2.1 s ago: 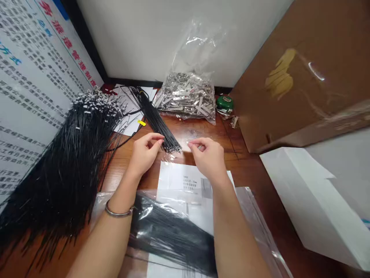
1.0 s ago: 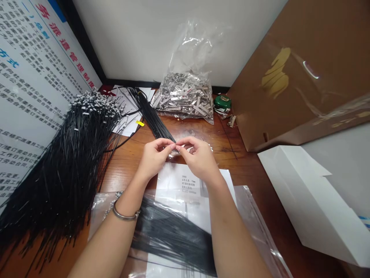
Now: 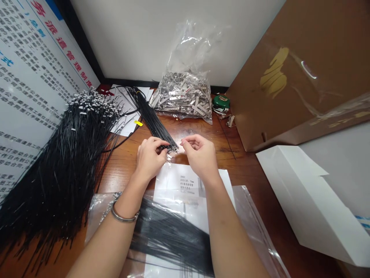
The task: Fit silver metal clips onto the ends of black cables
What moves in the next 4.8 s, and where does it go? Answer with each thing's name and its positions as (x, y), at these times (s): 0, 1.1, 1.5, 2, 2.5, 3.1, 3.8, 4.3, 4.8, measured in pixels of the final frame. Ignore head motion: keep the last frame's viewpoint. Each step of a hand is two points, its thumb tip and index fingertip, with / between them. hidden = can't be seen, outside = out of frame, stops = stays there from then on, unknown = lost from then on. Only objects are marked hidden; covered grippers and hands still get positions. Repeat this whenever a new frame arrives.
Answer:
thin black cable: hidden hidden hidden (152, 138) (153, 158) (137, 195) (138, 210) (173, 201) (164, 206)
left hand: (165, 149)/(170, 146) (170, 147)/(173, 146) (172, 143)/(170, 147) (164, 133)/(169, 150) (182, 167)/(181, 170) (187, 153)/(187, 163) (184, 151)/(183, 158) (191, 164)/(174, 177) (177, 143)/(176, 146)
right hand: (182, 141)/(181, 143) (173, 148)/(170, 148) (171, 148)/(170, 150) (177, 147)/(177, 149) (184, 143)/(184, 144) (191, 134)/(191, 132) (182, 140)/(182, 140) (198, 132)/(199, 134) (167, 160)/(170, 165)

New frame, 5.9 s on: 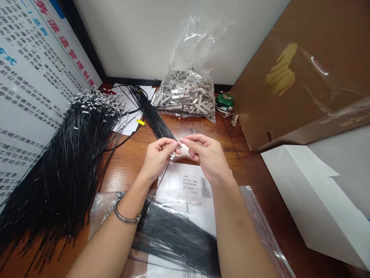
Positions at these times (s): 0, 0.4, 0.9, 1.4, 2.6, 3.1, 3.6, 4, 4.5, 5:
thin black cable: (152, 199) (152, 200) (153, 201) (151, 204) (162, 210) (162, 210) (164, 209) (163, 209) (155, 208) (149, 206)
left hand: (181, 142)/(179, 147) (182, 144)/(180, 149) (183, 144)/(181, 148) (179, 140)/(181, 147) (183, 146)/(179, 152) (181, 145)/(181, 151) (183, 148)/(183, 155) (181, 148)/(180, 156) (181, 147)/(180, 151) (183, 145)/(177, 150)
right hand: (182, 140)/(185, 141) (181, 141)/(182, 139) (181, 140)/(181, 139) (183, 139)/(183, 138) (180, 144)/(181, 144) (183, 144)/(184, 145) (183, 147)/(184, 147) (181, 147)/(184, 148) stops

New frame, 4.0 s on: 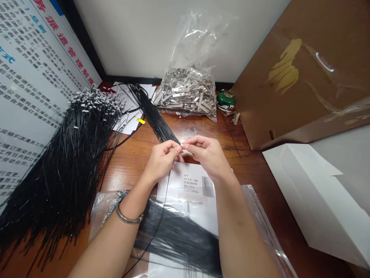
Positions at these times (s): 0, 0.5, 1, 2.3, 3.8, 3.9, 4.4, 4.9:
thin black cable: (164, 208) (156, 207) (150, 205) (149, 204) (150, 197) (151, 195) stops
small white connector clip: (182, 145) (181, 144) (180, 143) (179, 141) (177, 140) stops
left hand: (182, 147)/(181, 155) (182, 146)/(181, 150) (183, 144)/(178, 148) (182, 142)/(177, 146) (179, 141)/(176, 143) stops
right hand: (182, 146)/(185, 146) (182, 144)/(183, 146) (183, 145)/(182, 147) (180, 143)/(181, 144) (178, 142)/(177, 141) stops

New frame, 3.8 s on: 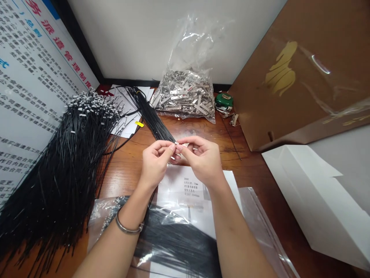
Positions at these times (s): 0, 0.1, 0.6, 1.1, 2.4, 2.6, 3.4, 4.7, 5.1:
thin black cable: (150, 204) (150, 202) (151, 201) (151, 200) (172, 193) (183, 200) hidden hidden hidden
small white connector clip: (176, 144) (176, 143) (176, 142) (175, 142) (212, 127) (214, 127) hidden hidden hidden
left hand: (178, 145)/(175, 147) (178, 145)/(175, 147) (179, 145)/(176, 146) (177, 145)/(174, 148) (194, 163)/(191, 160) (196, 175)/(202, 173) (97, 128)/(113, 119) (155, 141)/(155, 142) (158, 145)/(159, 146)
right hand: (178, 146)/(176, 145) (178, 146)/(175, 143) (179, 144)/(175, 146) (179, 145)/(174, 145) (213, 127)/(210, 128) (216, 127)/(213, 128) (207, 151)/(202, 151) (210, 149)/(205, 149) (210, 150)/(208, 149)

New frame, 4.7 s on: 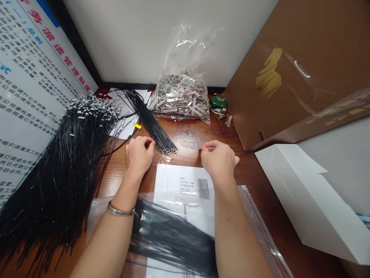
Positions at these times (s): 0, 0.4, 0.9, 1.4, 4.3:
small white connector clip: hidden (203, 146) (194, 142) (183, 137) hidden
left hand: (152, 142)/(153, 144) (155, 146)/(156, 147) (153, 142)/(152, 143) (162, 145)/(158, 146) (164, 142)/(159, 140)
right hand: (205, 150)/(201, 149) (206, 151)/(204, 150) (212, 150)/(206, 144) (185, 139)/(181, 136) (178, 153)/(172, 127)

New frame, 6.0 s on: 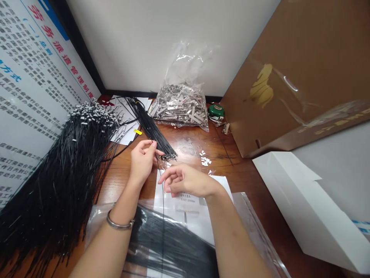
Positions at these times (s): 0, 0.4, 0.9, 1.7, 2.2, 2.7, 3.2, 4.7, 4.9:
thin black cable: (163, 207) (165, 209) (162, 213) (166, 214) (164, 215) (159, 215) (153, 217) stops
left hand: (160, 141)/(155, 144) (171, 148)/(169, 155) (175, 151)/(174, 157) (178, 154)/(175, 167) (177, 153)/(176, 157) (174, 151)/(175, 155) (174, 151)/(174, 154) stops
right hand: (166, 191)/(160, 184) (172, 154)/(179, 149) (172, 153)/(176, 146) (179, 146)/(178, 145) (176, 148)/(177, 147) (178, 147)/(177, 145) (177, 147)/(176, 146) (174, 150)/(172, 150) (174, 150)/(172, 150)

